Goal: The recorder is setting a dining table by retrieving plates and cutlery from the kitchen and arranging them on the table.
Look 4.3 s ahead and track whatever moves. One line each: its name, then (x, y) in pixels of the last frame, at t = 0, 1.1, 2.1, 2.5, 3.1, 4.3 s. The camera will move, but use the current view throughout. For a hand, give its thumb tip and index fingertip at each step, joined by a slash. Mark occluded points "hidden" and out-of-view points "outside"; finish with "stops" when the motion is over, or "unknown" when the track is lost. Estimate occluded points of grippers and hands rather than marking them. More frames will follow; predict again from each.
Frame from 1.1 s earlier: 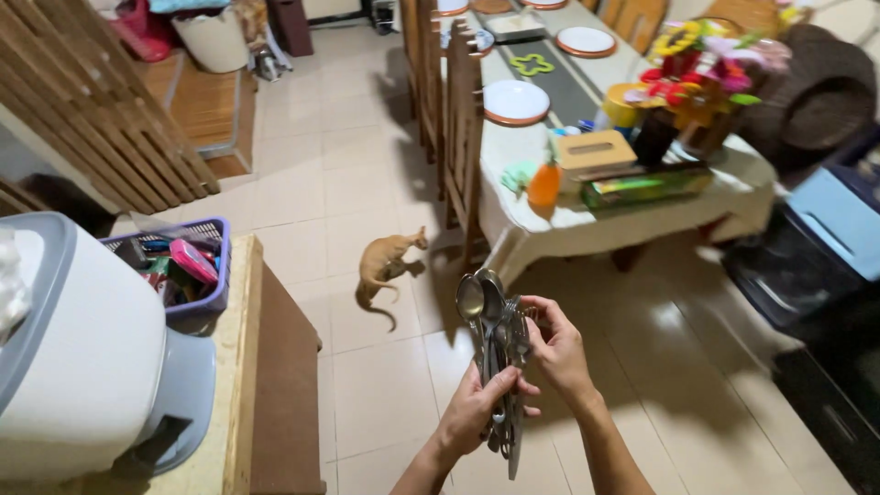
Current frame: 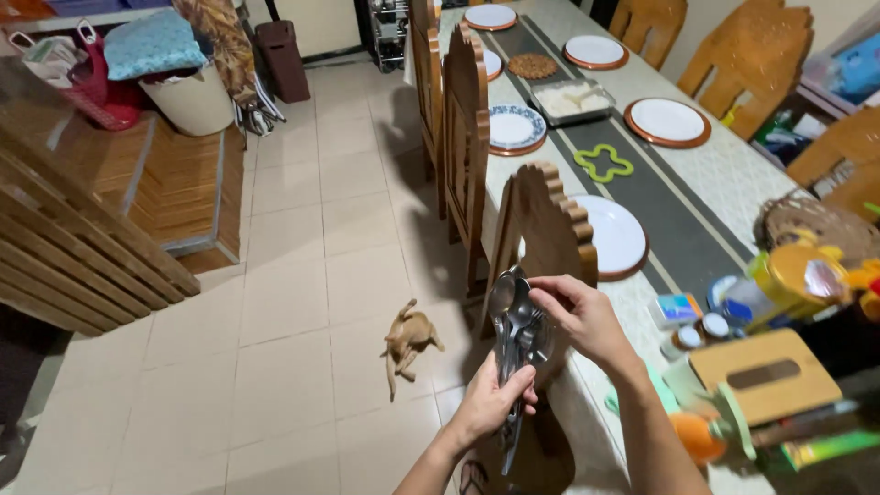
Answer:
bunch of metal cutlery: (517, 351) (505, 133) (530, 114) (546, 120) (529, 111) (502, 112)
metal spoon: hidden (604, 124) (562, 124) stops
metal fork: hidden hidden hidden hidden (594, 259) (592, 222)
left hand: (529, 372)/(529, 360) (506, 142)/(512, 148) (533, 120)/(535, 124) (549, 127)/(548, 131) (531, 118)/(534, 125) (505, 119)/(512, 122)
right hand: (538, 300)/(532, 286) (669, 171)/(672, 169) (579, 161)/(576, 171) (566, 144)/(565, 145) (619, 248)/(617, 254) (568, 226)/(572, 227)

